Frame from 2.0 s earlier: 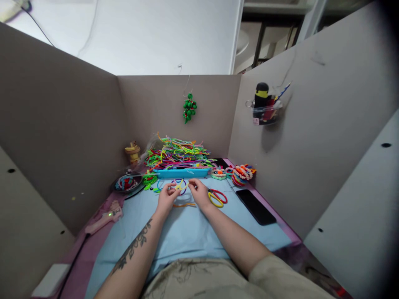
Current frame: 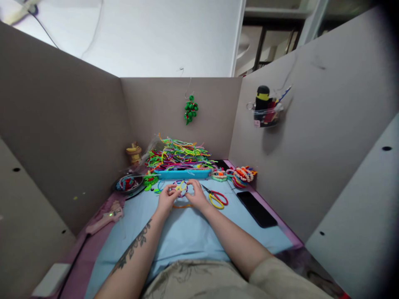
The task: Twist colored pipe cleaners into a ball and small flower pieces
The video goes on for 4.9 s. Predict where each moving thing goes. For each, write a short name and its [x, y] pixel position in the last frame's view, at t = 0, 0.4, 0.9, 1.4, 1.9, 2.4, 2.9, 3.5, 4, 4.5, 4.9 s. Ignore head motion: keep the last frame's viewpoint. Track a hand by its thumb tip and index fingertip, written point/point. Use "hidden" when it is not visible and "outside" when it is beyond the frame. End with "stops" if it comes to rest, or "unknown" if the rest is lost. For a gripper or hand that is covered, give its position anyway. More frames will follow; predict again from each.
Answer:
right hand: [188, 193]/[187, 184] [189, 190]/[186, 189] [182, 199]/[183, 194] [187, 190]/[187, 190] [186, 191]/[183, 193] [187, 190]/[186, 191] [186, 190]/[184, 191] [186, 192]/[186, 194] [181, 196]/[181, 195] [181, 197]/[178, 198] [182, 197]/[177, 192]

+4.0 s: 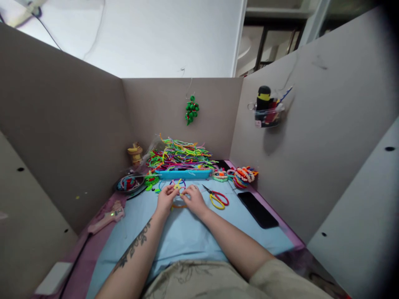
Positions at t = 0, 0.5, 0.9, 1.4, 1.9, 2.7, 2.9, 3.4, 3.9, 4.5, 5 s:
purple, white and yellow pipe cleaner ball: [179, 189] [178, 190] [178, 191] [187, 194] [187, 195] [185, 194] [185, 195] [185, 191] [183, 191] [178, 189] [181, 191]
left hand: [180, 189]/[176, 186] [179, 190]/[175, 186] [179, 189]/[175, 186] [187, 199]/[185, 194] [188, 199]/[186, 196] [186, 196]/[183, 191] [186, 197]/[183, 192] [181, 192]/[177, 185] [183, 193]/[177, 187] [178, 190]/[171, 186] unknown
right hand: [182, 196]/[181, 195] [181, 197]/[179, 198] [183, 197]/[178, 192] [193, 185]/[192, 186] [192, 187]/[191, 183] [188, 191]/[186, 190] [188, 192]/[187, 193] [190, 189]/[189, 192] [187, 190]/[186, 191] [184, 196]/[182, 197] [189, 191]/[186, 192]

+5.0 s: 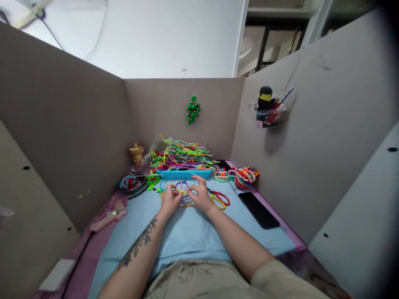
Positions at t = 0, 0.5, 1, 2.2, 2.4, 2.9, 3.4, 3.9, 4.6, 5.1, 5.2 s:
right hand: [190, 190]/[188, 191] [193, 189]/[191, 190] [189, 190]/[186, 189] [189, 194]/[188, 195] [190, 192]/[188, 193] [187, 192]/[187, 196] [185, 196]/[185, 190] [187, 193]/[186, 193] [189, 192]/[189, 192] [190, 189]/[189, 192] [190, 189]/[189, 191]

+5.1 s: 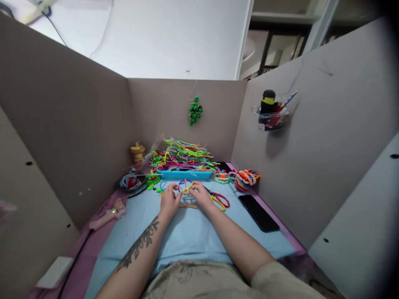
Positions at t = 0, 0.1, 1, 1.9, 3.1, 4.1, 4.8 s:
left hand: [181, 193]/[179, 186] [183, 193]/[178, 185] [184, 195]/[180, 187] [184, 194]/[179, 186] [182, 194]/[183, 194] [169, 187]/[170, 185] [177, 191]/[179, 190]
right hand: [191, 190]/[190, 193] [191, 189]/[190, 192] [188, 191]/[187, 193] [189, 192]/[186, 192] [188, 193]/[187, 193] [195, 189]/[194, 192] [192, 209]/[193, 210]

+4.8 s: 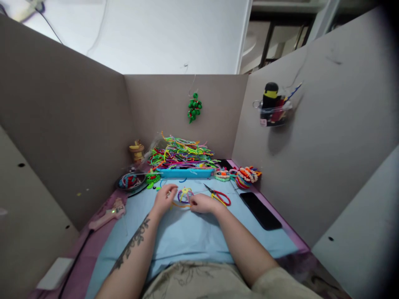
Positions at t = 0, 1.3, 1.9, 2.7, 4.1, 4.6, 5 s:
orange pipe cleaner: [183, 207] [190, 180] [188, 178] [194, 179] [178, 183] [179, 184] [178, 180]
left hand: [176, 190]/[178, 188] [169, 186]/[169, 189] [163, 187]/[162, 178] [171, 190]/[171, 191] [150, 182]/[149, 179] [149, 182]/[152, 183] [149, 180]/[148, 183]
right hand: [192, 208]/[193, 208] [212, 175]/[212, 178] [211, 177]/[210, 180] [219, 172]/[219, 175] [202, 180]/[202, 182] stops

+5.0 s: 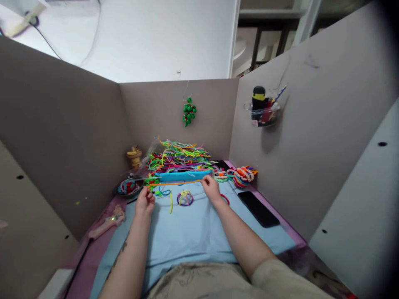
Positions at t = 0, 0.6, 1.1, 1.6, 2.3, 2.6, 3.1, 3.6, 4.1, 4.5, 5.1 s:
orange pipe cleaner: [176, 184] [176, 184] [176, 185] [177, 185] [186, 191] [185, 192] [184, 194] [185, 196] [177, 184] [179, 196] [199, 194]
left hand: [148, 186]/[148, 189] [148, 185]/[145, 188] [147, 187]/[143, 188] [160, 186]/[160, 187] [178, 193]/[178, 195] [176, 193]/[176, 197] [176, 193]/[176, 194] [175, 191]/[174, 193] [154, 187]/[151, 189] [158, 187]/[156, 188] [179, 195]/[178, 193]
right hand: [203, 181]/[203, 183] [203, 181]/[203, 183] [203, 184]/[203, 186] [204, 182]/[204, 176] [185, 196]/[181, 196] [184, 197]/[180, 196] [183, 198]/[181, 202] [183, 198]/[181, 200] [201, 181]/[198, 181] [199, 185]/[196, 185] [193, 185]/[192, 186]

